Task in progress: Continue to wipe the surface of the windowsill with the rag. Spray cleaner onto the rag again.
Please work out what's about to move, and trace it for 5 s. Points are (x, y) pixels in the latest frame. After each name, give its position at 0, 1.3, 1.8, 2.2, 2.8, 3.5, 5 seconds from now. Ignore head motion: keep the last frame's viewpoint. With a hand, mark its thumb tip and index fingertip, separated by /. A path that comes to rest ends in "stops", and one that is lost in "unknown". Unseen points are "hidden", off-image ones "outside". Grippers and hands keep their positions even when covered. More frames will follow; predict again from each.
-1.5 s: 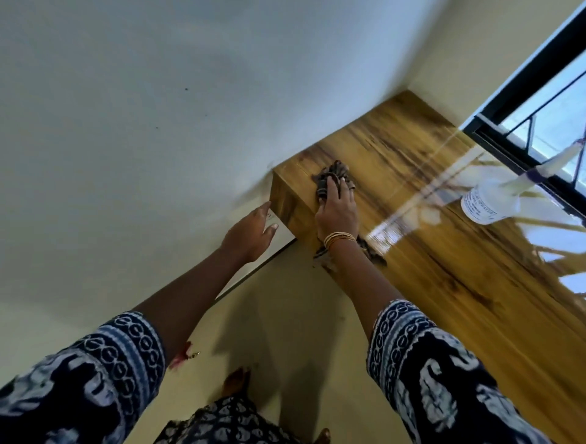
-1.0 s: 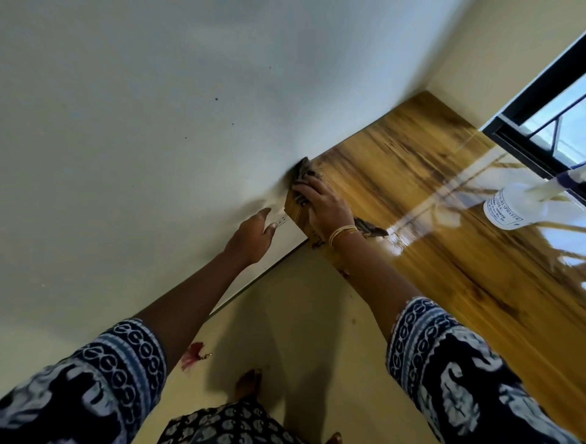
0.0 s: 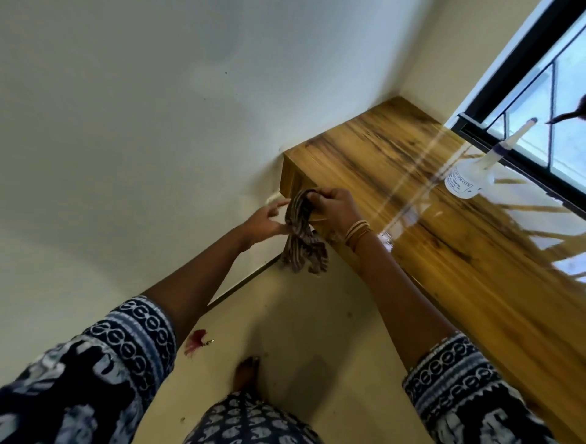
brown and black checked rag: (303, 233) (327, 232) (387, 223) (521, 214) (533, 207) (530, 199) (527, 197)
white spray bottle with blue trigger: (474, 173) (474, 173) (474, 173) (474, 173) (477, 172) (447, 192) (449, 197)
left hand: (297, 232)/(294, 210) (331, 197)/(332, 191) (365, 166)/(367, 187) (490, 166)/(472, 159) (513, 155)/(517, 139) (498, 181)/(505, 179) (496, 185)/(503, 186)
right hand: (311, 195)/(304, 196) (322, 223)/(320, 223) (418, 189)/(394, 188) (558, 185)/(537, 176) (554, 181)/(532, 182) (559, 184)/(537, 181) (556, 183)/(544, 172)

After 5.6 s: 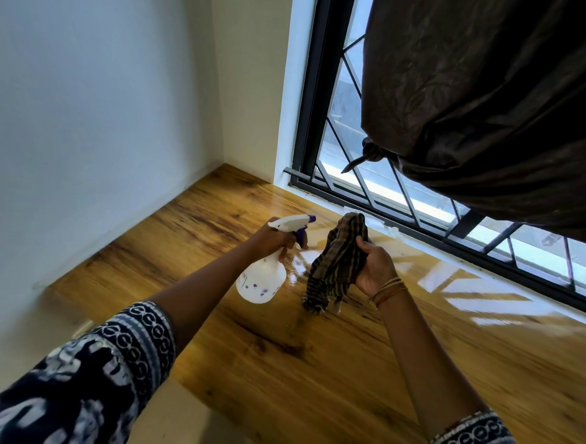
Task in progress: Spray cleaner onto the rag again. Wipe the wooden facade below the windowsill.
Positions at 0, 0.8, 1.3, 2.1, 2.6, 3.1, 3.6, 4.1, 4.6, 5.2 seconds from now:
brown and black checked rag: (338, 262) (311, 298) (194, 392) (161, 443) (172, 440) outside (179, 396) (225, 420) (148, 356) (134, 367)
white spray bottle with blue trigger: (267, 267) (267, 250) stops
left hand: (287, 244)/(300, 238) (228, 277)/(218, 246) (106, 358)/(117, 331) (99, 350)/(103, 321) (114, 329)/(117, 313) (116, 350)/(87, 324) (120, 345)/(89, 312) (110, 321)/(85, 306) (102, 329)/(92, 314) (100, 344)/(88, 337)
right hand: (356, 241)/(347, 230) (316, 295)/(317, 279) (201, 371)/(202, 361) outside/(200, 433) (174, 439)/outside (226, 415)/(236, 419) (145, 355)/(143, 358) (216, 391)/(215, 387) (114, 332)/(93, 318) (100, 351)/(85, 340)

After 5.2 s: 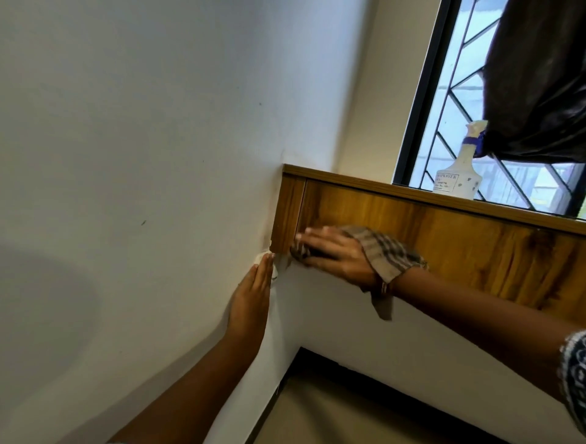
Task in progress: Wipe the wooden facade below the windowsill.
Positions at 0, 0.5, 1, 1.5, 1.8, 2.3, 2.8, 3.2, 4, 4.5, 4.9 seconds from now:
brown and black checked rag: (377, 255) (346, 260) (388, 261) (345, 216) (361, 293) (415, 219) (374, 255) (378, 219) (385, 285) (494, 268) (579, 283)
left hand: (267, 293)/(276, 261) (277, 304)/(277, 265) (277, 298)/(276, 259) (272, 294)/(275, 260) (277, 222)/(284, 210) (297, 172)/(312, 166) (284, 171)/(311, 164) (291, 173)/(313, 164) (296, 181)/(315, 163) (350, 216)/(363, 171) (383, 230)/(390, 179)
right hand: (323, 246)/(302, 235) (299, 265)/(279, 256) (341, 266)/(321, 251) (303, 206)/(292, 194) (319, 291)/(305, 281) (377, 197)/(375, 161) (323, 255)/(307, 241) (321, 196)/(312, 185) (333, 291)/(319, 276) (428, 243)/(414, 225) (495, 240)/(483, 218)

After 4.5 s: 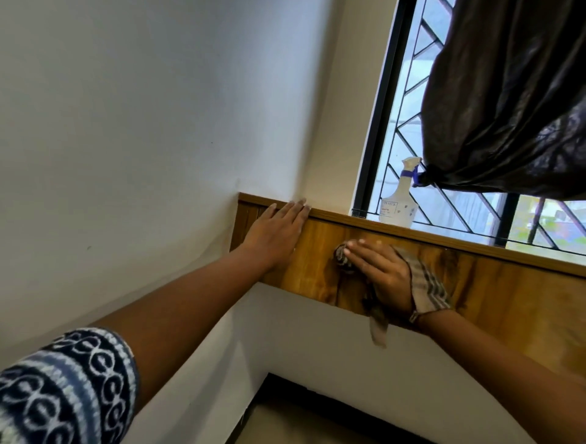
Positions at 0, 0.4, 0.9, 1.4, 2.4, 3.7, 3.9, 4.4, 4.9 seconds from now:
brown and black checked rag: (414, 284) (470, 294) (492, 342) (455, 320) (560, 370) outside outside outside outside
left hand: (297, 240)/(307, 200) (324, 252)/(329, 207) (365, 251)/(373, 205) (359, 249)/(370, 208) (393, 256)/(385, 213) (500, 253)/(515, 239) (501, 254)/(516, 240) (546, 262)/(505, 255) outside
right hand: (362, 263)/(351, 247) (410, 260)/(399, 242) (432, 320)/(411, 304) (400, 300)/(382, 280) (469, 331)/(455, 316) (519, 390)/(500, 354) (518, 409)/(507, 369) outside outside

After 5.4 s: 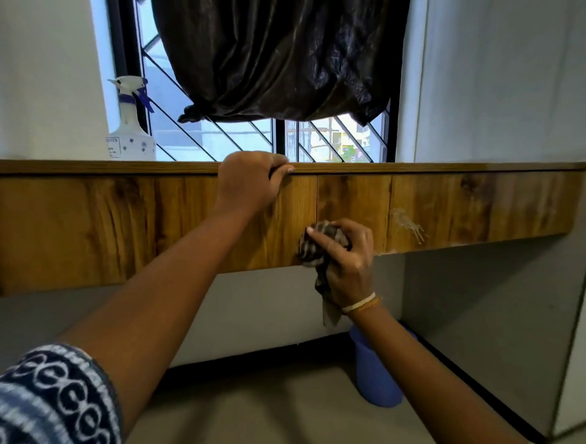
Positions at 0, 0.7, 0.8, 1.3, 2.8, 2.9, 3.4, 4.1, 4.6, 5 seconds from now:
brown and black checked rag: (324, 256) (329, 295) (344, 295) (371, 263) (443, 241) (407, 221) (444, 234) (458, 232) (417, 225) (480, 215)
left hand: (293, 160)/(288, 153) (310, 216)/(320, 200) (326, 244)/(336, 235) (374, 247)/(369, 236) (379, 159)/(377, 158) (381, 159)/(375, 159) (387, 157)/(386, 148) (408, 150)/(404, 151) (430, 155)/(421, 156) (449, 154)/(437, 155)
right hand: (320, 241)/(313, 224) (337, 276)/(327, 250) (339, 272)/(336, 248) (413, 250)/(389, 242) (418, 240)/(442, 220) (364, 237)/(373, 209) (439, 240)/(459, 221) (450, 235)/(467, 213) (401, 227)/(426, 202) (468, 219)/(493, 198)

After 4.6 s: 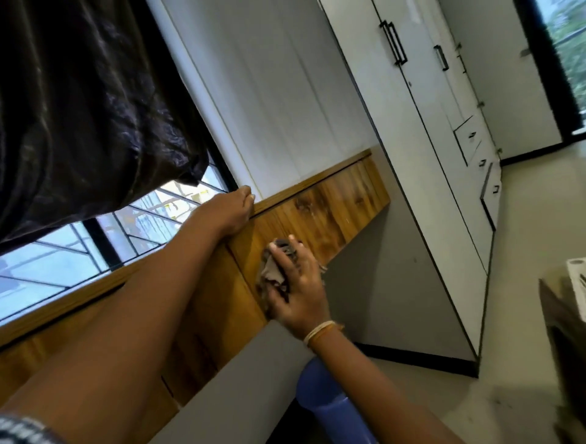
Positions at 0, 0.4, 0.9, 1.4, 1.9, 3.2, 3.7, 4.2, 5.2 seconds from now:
brown and black checked rag: (279, 270) (326, 229) (333, 186) (298, 199) (304, 234) (371, 173) (382, 176) (349, 229) (360, 389)
left hand: (252, 195)/(247, 198) (269, 186)/(262, 191) (275, 186)/(281, 187) (275, 184)/(282, 189) (283, 188)/(291, 180) (338, 162)/(341, 159) (333, 167)/(341, 160) (331, 215)/(335, 199) (366, 384)/(344, 370)
right hand: (266, 281)/(273, 243) (318, 237)/(326, 209) (332, 191)/(339, 171) (293, 208)/(291, 182) (295, 253)/(293, 226) (366, 176)/(379, 158) (377, 183)/(388, 179) (336, 225)/(352, 220) (366, 372)/(346, 384)

